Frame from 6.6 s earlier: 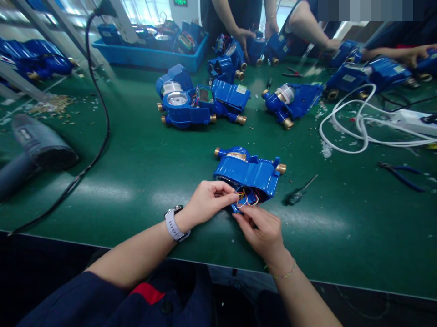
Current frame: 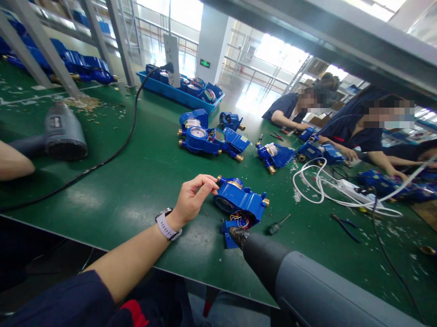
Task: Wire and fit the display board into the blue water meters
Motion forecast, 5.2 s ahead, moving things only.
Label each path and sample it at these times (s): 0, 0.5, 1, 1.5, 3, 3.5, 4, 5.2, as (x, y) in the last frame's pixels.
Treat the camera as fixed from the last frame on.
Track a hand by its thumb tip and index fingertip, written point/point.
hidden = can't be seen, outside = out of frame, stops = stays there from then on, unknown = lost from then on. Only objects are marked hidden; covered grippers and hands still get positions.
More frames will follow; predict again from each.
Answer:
dark gray heat gun with red trigger: hidden hidden outside outside (363, 257) stops
blue-handled cutting pliers: (345, 225) (345, 225) (345, 225) (345, 225) (351, 224) hidden hidden (249, 234)
left hand: (212, 182)/(217, 191) (216, 184)/(219, 192) (226, 242)/(227, 221) (227, 234)/(228, 224) (223, 232)/(229, 226) (236, 228)/(231, 230) (235, 238)/(235, 230) (234, 232)/(239, 225)

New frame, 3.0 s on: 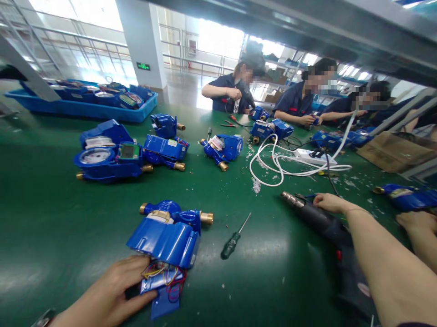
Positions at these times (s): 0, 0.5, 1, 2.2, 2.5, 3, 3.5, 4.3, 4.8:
small blue wired display module: (164, 288) (151, 307) (156, 310) (140, 311) stops
blue-handled cutting pliers: (311, 197) hidden hidden (158, 309) (161, 310) (158, 315) (154, 309) (164, 311) (163, 311)
left hand: (153, 292)/(164, 276) (152, 295)/(151, 296) (156, 309)/(166, 285) (152, 302)/(166, 278) (151, 301)/(166, 280) (151, 300)/(164, 280) (150, 294)/(163, 280) stops

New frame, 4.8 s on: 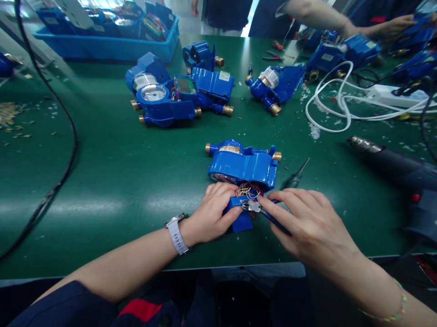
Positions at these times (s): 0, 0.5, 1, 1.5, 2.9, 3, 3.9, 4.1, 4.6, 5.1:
small blue wired display module: (239, 213) (240, 211) (241, 210) (241, 211) (241, 212) (241, 212) (242, 210) (242, 210) (243, 209) (242, 204)
blue-handled cutting pliers: (266, 213) (267, 214) (270, 214) (266, 217) (264, 218) (265, 218) (263, 234) (263, 229) (258, 241) (257, 236)
right hand: (273, 212)/(259, 200) (272, 217)/(260, 204) (271, 217)/(263, 201) (266, 222)/(259, 204) (267, 223)/(261, 208) (268, 223)/(261, 209) (261, 222)/(247, 204) (259, 222)/(245, 203) (256, 223)/(243, 203) (252, 227)/(241, 208)

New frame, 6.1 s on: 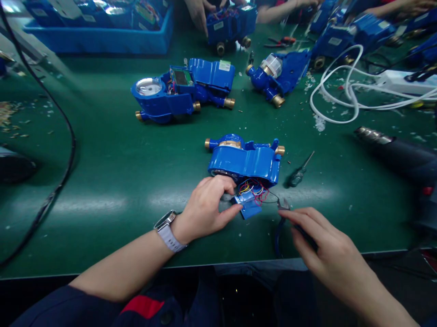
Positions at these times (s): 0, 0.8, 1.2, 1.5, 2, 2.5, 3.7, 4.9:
blue-handled cutting pliers: (283, 223) (303, 205) (303, 205) (303, 205) (303, 205) (303, 205) (314, 211) (293, 227)
left hand: (239, 203)/(234, 194) (239, 193)/(237, 203) (242, 206)/(240, 199) (243, 207)/(239, 200) (244, 205)/(242, 197) (246, 208)/(243, 199) (237, 194)/(236, 205) (244, 205)/(243, 206)
right hand: (293, 227)/(278, 215) (255, 213)/(252, 202) (251, 202)/(247, 200) (251, 201)/(245, 204) (254, 210)/(251, 208) (254, 207)/(249, 211) (324, 204)/(315, 202) (298, 238)/(292, 217)

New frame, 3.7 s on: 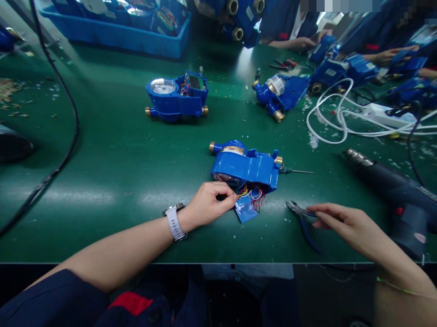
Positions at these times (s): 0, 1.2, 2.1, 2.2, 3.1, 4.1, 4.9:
small blue wired display module: (245, 209) (251, 209) (251, 211) (250, 211) (251, 210) (247, 206) (282, 223)
blue-handled cutting pliers: (304, 220) (286, 230) (267, 224) (267, 224) (279, 221) (297, 222) (345, 232)
left hand: (237, 197)/(234, 207) (242, 208)/(240, 208) (242, 210)/(238, 210) (241, 210)/(238, 210) (242, 209)/(239, 209) (241, 206)/(237, 198) (275, 224)/(266, 211)
right hand: (313, 214)/(305, 212) (289, 240)/(285, 221) (271, 229)/(268, 217) (271, 229)/(267, 217) (280, 224)/(269, 220) (297, 231)/(300, 217) (305, 249)/(281, 205)

